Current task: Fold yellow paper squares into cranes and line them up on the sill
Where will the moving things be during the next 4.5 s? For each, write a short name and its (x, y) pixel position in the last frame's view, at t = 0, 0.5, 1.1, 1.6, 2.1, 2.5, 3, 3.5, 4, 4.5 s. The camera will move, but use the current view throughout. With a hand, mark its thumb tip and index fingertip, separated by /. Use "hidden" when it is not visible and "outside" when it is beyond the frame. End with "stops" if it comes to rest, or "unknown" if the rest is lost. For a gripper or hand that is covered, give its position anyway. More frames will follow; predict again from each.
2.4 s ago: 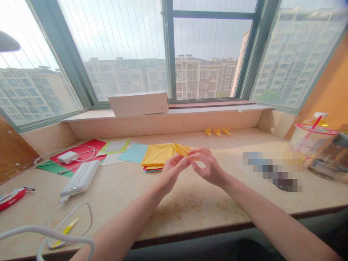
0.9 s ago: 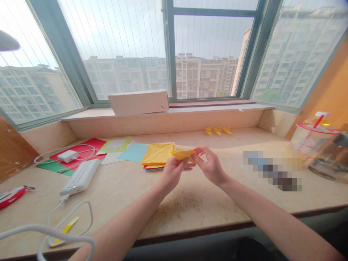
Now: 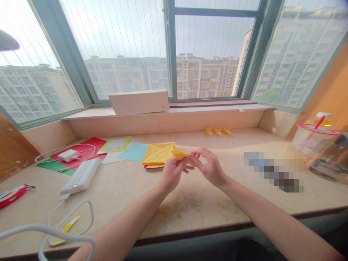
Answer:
right hand: (192, 158)/(190, 156) (192, 159)/(190, 158) (196, 156)/(192, 154) (194, 156)/(193, 158) (192, 162)/(187, 159) (193, 160)/(190, 159) (191, 164)/(188, 163) (192, 158)/(190, 159) stops

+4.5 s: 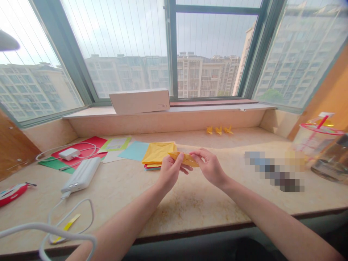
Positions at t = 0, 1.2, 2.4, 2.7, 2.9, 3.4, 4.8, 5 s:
folded yellow origami paper: (184, 159) (187, 151) (183, 154) (182, 154) (183, 154) (187, 163) (190, 159) (187, 157)
left hand: (186, 153)/(190, 161) (192, 158)/(191, 164) (188, 160)/(191, 168) (188, 159)/(191, 170) (188, 160)/(188, 173) (184, 157)/(183, 177) (190, 158)/(188, 163) (187, 157)/(185, 162)
right hand: (193, 155)/(189, 157) (194, 152)/(193, 153) (191, 163)/(189, 161) (189, 162)/(190, 161) (189, 163)/(189, 164) (189, 166)/(189, 169) (191, 155)/(187, 153) (191, 156)/(187, 148)

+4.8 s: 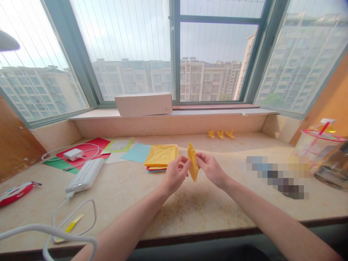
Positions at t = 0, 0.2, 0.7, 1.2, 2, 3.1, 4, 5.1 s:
left hand: (192, 161)/(190, 166) (190, 160)/(187, 165) (190, 160)/(187, 165) (193, 164)/(189, 163) (189, 159)/(187, 158) (187, 156)/(184, 151) (192, 161)/(192, 161) (187, 156)/(191, 160)

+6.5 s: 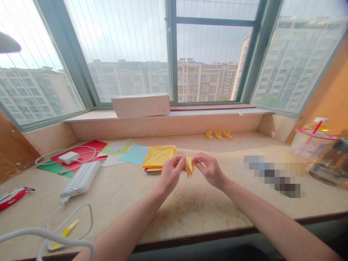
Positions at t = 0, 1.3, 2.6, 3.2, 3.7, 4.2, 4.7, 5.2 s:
left hand: (187, 158)/(189, 162) (189, 159)/(187, 157) (190, 161)/(188, 159) (189, 160)/(187, 158) (186, 157)/(185, 156) (191, 165)/(191, 156) (192, 164)/(191, 158) (190, 162)/(190, 164)
right hand: (193, 162)/(191, 164) (192, 159)/(188, 159) (192, 162)/(192, 162) (194, 159)/(195, 157) (193, 163)/(188, 157) (195, 163)/(189, 156) (194, 160)/(190, 156) (194, 161)/(190, 160)

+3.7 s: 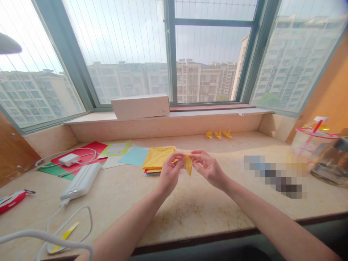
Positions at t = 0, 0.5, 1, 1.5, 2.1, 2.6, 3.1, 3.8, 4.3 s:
left hand: (186, 158)/(185, 157) (191, 166)/(191, 157) (191, 165)/(191, 159) (190, 163)/(190, 165) (189, 162)/(187, 159) (188, 162)/(187, 161) (187, 159)/(183, 159) (190, 163)/(184, 152) (188, 160)/(189, 161)
right hand: (193, 164)/(188, 158) (195, 164)/(189, 157) (194, 161)/(190, 156) (194, 162)/(190, 161) (193, 162)/(194, 151) (192, 162)/(191, 159) (192, 164)/(189, 162) (194, 161)/(192, 158) (195, 164)/(190, 164)

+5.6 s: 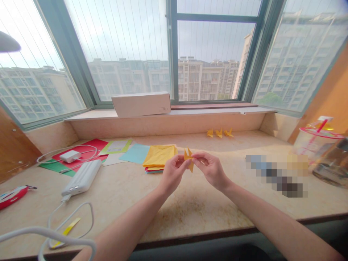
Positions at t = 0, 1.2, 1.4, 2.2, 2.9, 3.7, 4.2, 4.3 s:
right hand: (193, 160)/(192, 158) (193, 159)/(190, 160) (192, 158)/(190, 159) (193, 159)/(192, 156) (193, 159)/(194, 160) (194, 160)/(192, 163) stops

